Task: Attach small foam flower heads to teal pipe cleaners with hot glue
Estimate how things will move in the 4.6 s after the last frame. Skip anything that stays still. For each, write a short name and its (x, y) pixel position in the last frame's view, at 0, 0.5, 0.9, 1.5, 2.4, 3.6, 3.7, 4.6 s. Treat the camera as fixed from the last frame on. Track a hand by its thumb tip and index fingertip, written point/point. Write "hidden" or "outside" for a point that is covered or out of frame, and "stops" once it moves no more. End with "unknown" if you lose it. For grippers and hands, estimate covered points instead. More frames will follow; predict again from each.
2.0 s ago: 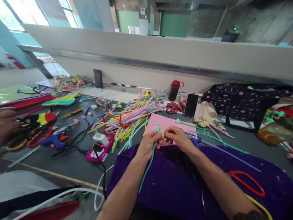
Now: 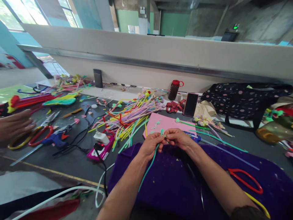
teal pipe cleaner: (152, 162) (152, 160) (154, 157) (157, 157) (158, 157) (160, 159) (160, 160) (166, 165)
blue hot glue gun: (195, 138) (195, 138) (195, 138) (195, 138) (199, 133) (212, 131) (208, 126) (194, 137)
left hand: (164, 135)/(164, 140) (163, 133)/(162, 135) (162, 133)/(162, 134) (162, 133)/(164, 133) (163, 134)/(164, 134) (163, 134)/(164, 134) (162, 134)/(164, 133) (163, 135)/(165, 136)
right hand: (166, 137)/(166, 138) (172, 134)/(171, 136) (172, 136)/(170, 137) (192, 130)/(191, 132) (198, 143)/(202, 146) (208, 139)/(208, 137) (203, 136)/(203, 134) (189, 149)/(186, 150)

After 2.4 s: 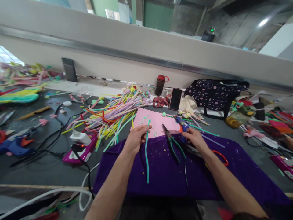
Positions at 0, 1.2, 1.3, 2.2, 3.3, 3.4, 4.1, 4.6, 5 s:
teal pipe cleaner: (146, 151) (148, 152) (148, 153) (154, 156) stops
blue hot glue gun: (183, 124) (194, 120) (191, 115) (178, 125) (174, 132) stops
left hand: (150, 128)/(151, 128) (151, 128)/(152, 128) (150, 128)/(151, 128) (150, 129)/(152, 130) (154, 131)/(156, 133) stops
right hand: (182, 134)/(186, 137) (190, 128)/(190, 127) (186, 127)/(186, 125) (174, 140)/(172, 141) (170, 144)/(168, 140) stops

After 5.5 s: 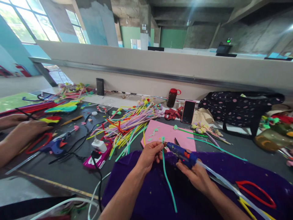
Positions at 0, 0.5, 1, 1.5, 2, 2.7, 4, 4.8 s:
teal pipe cleaner: (165, 175) (164, 176) (165, 169) (165, 169) (164, 169) (162, 174) (157, 181) (149, 186)
blue hot glue gun: (182, 153) (182, 154) (200, 138) (192, 142) stops
left hand: (164, 145)/(166, 148) (164, 145)/(165, 147) (163, 143)/(165, 143) (163, 143)/(165, 142) (163, 142)/(164, 142) (162, 143)/(163, 143) (165, 147)/(167, 151) (165, 151)/(167, 156)
right hand: (179, 164)/(178, 155) (179, 164)/(178, 156) (197, 141)/(194, 143) (194, 142)/(198, 150) (184, 150)/(182, 151) (170, 141)/(168, 142) (172, 143)/(172, 143) (172, 146)/(172, 147)

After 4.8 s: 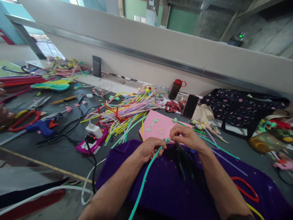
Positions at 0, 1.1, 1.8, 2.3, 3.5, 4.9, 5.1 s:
teal pipe cleaner: (145, 175) (138, 173) (137, 170) (157, 166) (158, 167) (158, 165) (156, 165)
left hand: (164, 143)/(165, 148) (165, 145)/(166, 148) (163, 139)/(165, 144) (162, 134)/(162, 139) (163, 136)/(161, 141) (162, 135)/(161, 139) (160, 133)/(160, 137)
right hand: (173, 139)/(172, 140) (171, 141)/(170, 143) (175, 132)/(169, 131) (167, 134)/(166, 135) (166, 136)/(167, 137) (168, 133)/(166, 138) (169, 133)/(165, 137)

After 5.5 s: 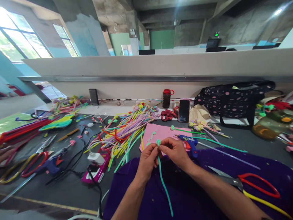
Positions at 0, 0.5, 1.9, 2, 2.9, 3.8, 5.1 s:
teal pipe cleaner: (162, 178) (161, 178) (157, 161) (160, 171) (156, 169) (144, 172) (146, 172)
left hand: (159, 148)/(159, 151) (160, 150)/(160, 153) (150, 144)/(150, 145) (150, 143)/(150, 144) (150, 143)/(151, 144) (140, 141)/(142, 142) (142, 142)/(144, 142)
right hand: (160, 147)/(160, 148) (162, 146)/(160, 149) (157, 167)/(158, 168) unknown

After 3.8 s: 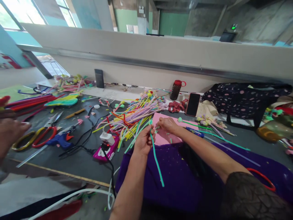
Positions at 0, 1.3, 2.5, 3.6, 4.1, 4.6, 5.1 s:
teal pipe cleaner: (155, 155) (157, 155) (171, 158) (170, 163) (171, 162) (171, 163) (170, 160)
left hand: (151, 127)/(153, 127) (154, 128)/(155, 128) (166, 132)/(164, 133) (170, 136)/(167, 140) (171, 137)/(168, 140) (168, 134)/(167, 137) (168, 133)/(166, 137)
right hand: (160, 126)/(159, 126) (171, 124)/(169, 124) (172, 133)/(170, 134) (173, 136)/(173, 138) (174, 138)/(173, 140) (171, 134)/(170, 136) (175, 129)/(173, 134)

